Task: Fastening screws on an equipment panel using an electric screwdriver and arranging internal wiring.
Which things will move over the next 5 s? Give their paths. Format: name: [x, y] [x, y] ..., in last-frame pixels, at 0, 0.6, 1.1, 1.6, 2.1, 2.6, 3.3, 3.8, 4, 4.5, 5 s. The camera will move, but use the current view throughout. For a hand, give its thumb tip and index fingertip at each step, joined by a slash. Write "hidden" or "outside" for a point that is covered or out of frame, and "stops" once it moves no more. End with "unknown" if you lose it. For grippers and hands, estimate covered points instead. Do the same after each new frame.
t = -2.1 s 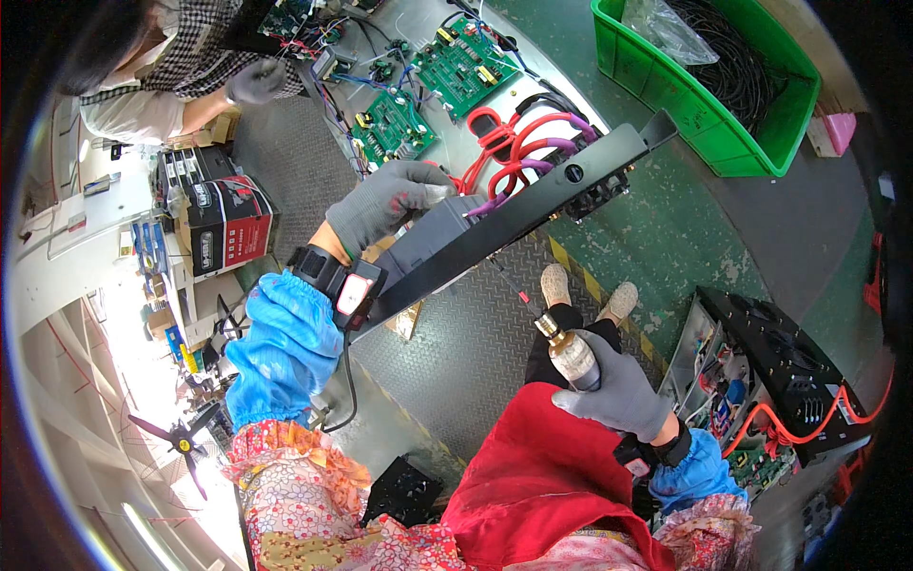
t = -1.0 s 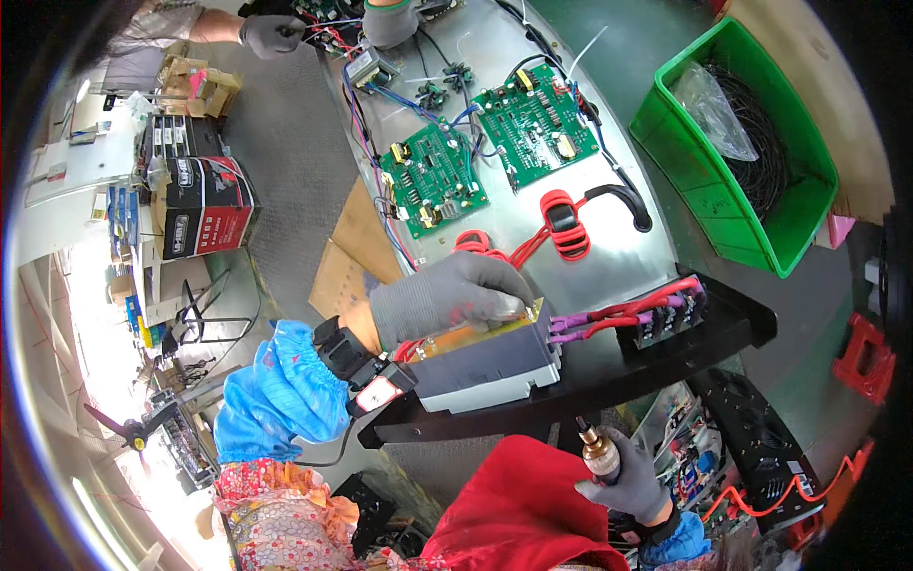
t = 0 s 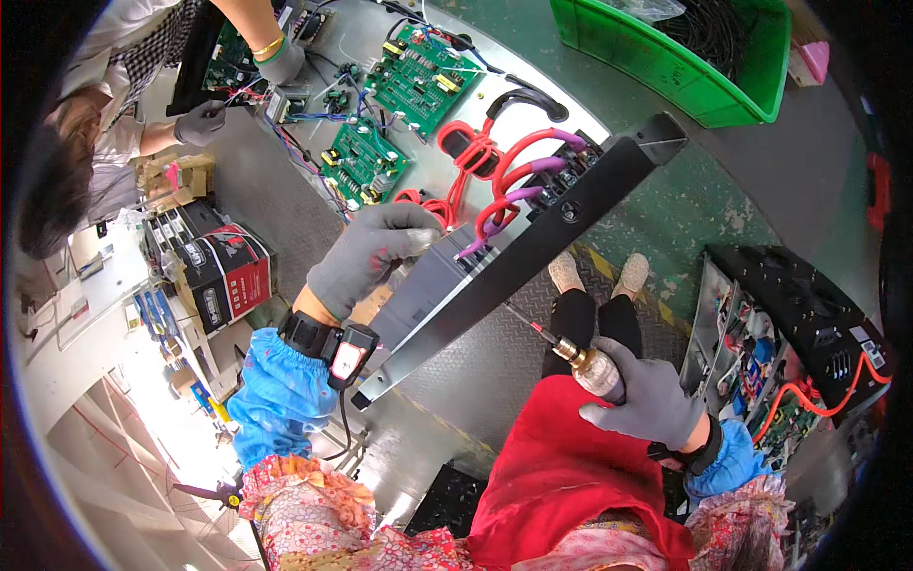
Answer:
gray circuit breaker: [425, 285] [420, 287] [420, 288] [419, 288] [417, 288] [416, 288] [415, 282] [412, 280] [413, 277] [410, 275] [406, 264]
left hand: [423, 240]/[435, 234] [422, 237]/[432, 230] [422, 239]/[431, 233] [425, 237]/[433, 232] [424, 238]/[431, 233] [423, 238]/[431, 231] [423, 235]/[432, 227] [419, 234]/[429, 222] [421, 227]/[431, 222] [419, 230]/[429, 222] [432, 220]/[441, 215]

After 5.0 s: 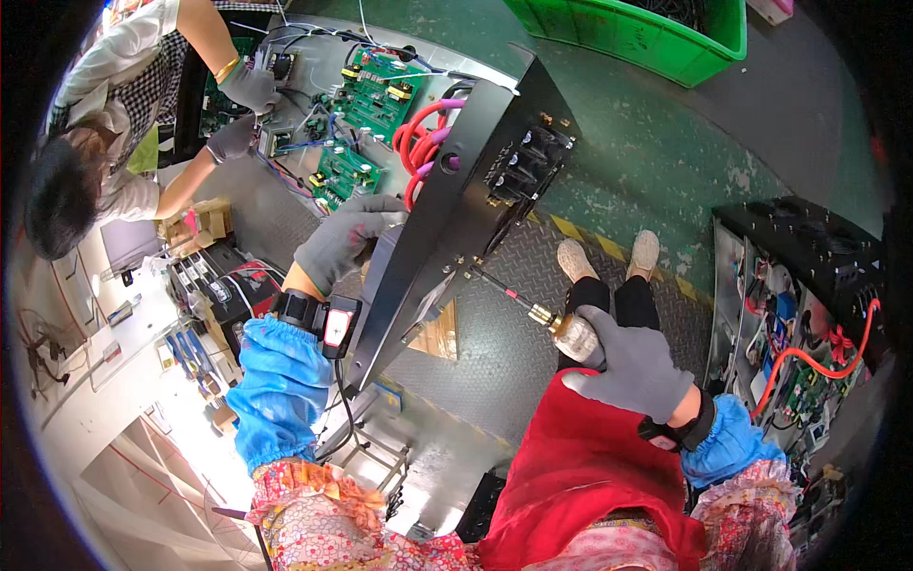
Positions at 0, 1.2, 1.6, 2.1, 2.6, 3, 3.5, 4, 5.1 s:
right hand: [570, 381]/[590, 311] [563, 382]/[558, 347] [555, 380]/[567, 328] [555, 380]/[570, 322] [556, 377]/[574, 313] stops

